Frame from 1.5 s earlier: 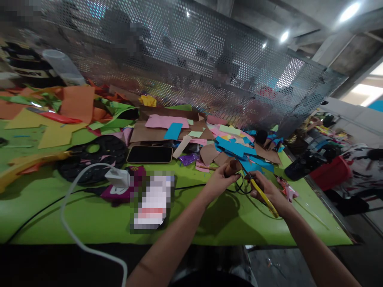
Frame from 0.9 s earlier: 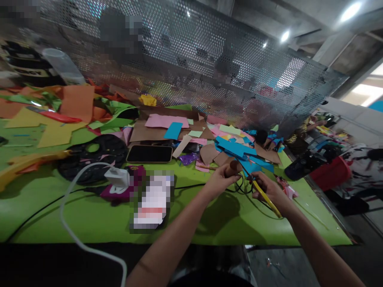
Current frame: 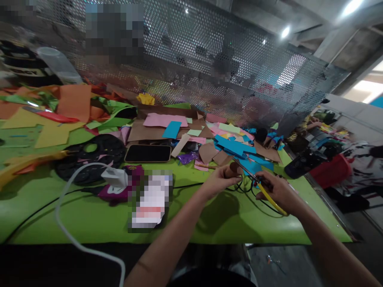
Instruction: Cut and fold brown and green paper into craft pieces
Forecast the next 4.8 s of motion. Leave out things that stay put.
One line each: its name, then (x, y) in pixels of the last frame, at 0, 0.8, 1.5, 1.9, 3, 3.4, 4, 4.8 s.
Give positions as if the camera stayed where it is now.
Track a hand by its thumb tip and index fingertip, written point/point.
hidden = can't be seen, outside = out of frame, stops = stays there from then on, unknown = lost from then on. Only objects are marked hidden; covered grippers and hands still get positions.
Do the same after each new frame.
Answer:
left hand: (245, 180)/(240, 176) (246, 183)/(241, 178) (241, 175)/(236, 171) (242, 176)/(238, 170) stops

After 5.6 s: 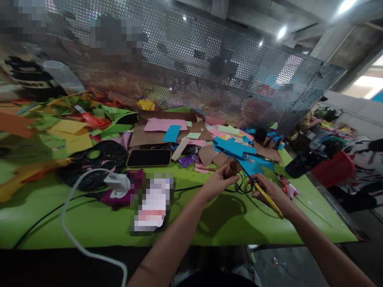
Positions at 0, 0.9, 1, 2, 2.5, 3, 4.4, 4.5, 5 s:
yellow-handled scissors: (260, 190) (262, 190) (262, 190) (266, 193) (266, 180) (258, 167) stops
right hand: (249, 193)/(250, 185) (252, 195)/(253, 186) (253, 195)/(253, 186) (257, 198)/(257, 190) (257, 181)/(258, 175) (259, 158)/(255, 153) (231, 175)/(229, 174) (232, 172)/(230, 172) (232, 171)/(231, 169)

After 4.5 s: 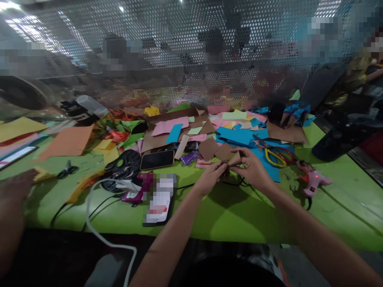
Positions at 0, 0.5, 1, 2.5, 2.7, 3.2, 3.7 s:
left hand: (230, 164)/(230, 169) (227, 164)/(226, 172) (228, 165)/(228, 172) (225, 166)/(224, 173) (226, 166)/(226, 173) (227, 166)/(226, 173) (223, 169)/(217, 181)

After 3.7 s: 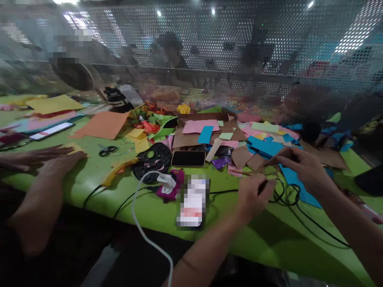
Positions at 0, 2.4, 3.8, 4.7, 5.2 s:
blue paper scraps: (266, 147) (266, 147) (266, 147) (267, 157) (266, 157)
left hand: (275, 182)/(265, 193) (281, 196)/(276, 203) (278, 192)/(275, 201) (280, 193)/(275, 201) (281, 193)/(276, 202)

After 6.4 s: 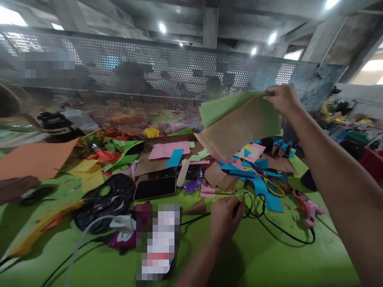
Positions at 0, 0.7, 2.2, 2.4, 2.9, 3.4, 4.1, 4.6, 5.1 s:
light green paper sheet: (221, 108) (214, 145) (232, 152) (232, 153) (231, 153) (232, 157) (231, 156) (255, 243) (250, 263)
stack of green, orange and brown sheets: (239, 128) (220, 151) (232, 159) (232, 159) (230, 159) (234, 164) stops
left hand: (241, 202)/(237, 214) (241, 203)/(239, 213) (244, 226)/(245, 212) (238, 212)/(240, 202) (228, 196)/(229, 184) (227, 205)/(228, 190) (224, 202)/(212, 179) (230, 268)/(206, 221) outside
right hand: (263, 96)/(261, 93) (245, 146)/(240, 144) (241, 160)/(242, 160) (241, 161)/(241, 162) (240, 161)/(243, 161) (239, 161)/(243, 165) (259, 159)/(255, 157) (275, 229)/(274, 234) (281, 228)/(269, 214)

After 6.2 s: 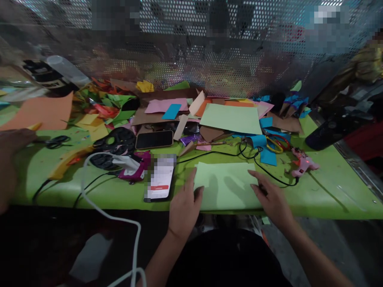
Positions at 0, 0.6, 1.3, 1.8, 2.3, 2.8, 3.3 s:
left hand: (199, 187)/(195, 170) (197, 188)/(200, 176) (196, 188)/(199, 176) (196, 185)/(198, 176) (196, 186)/(198, 175) (197, 187)/(207, 175) (217, 195)/(214, 176)
right hand: (254, 185)/(250, 173) (251, 183)/(245, 177) stops

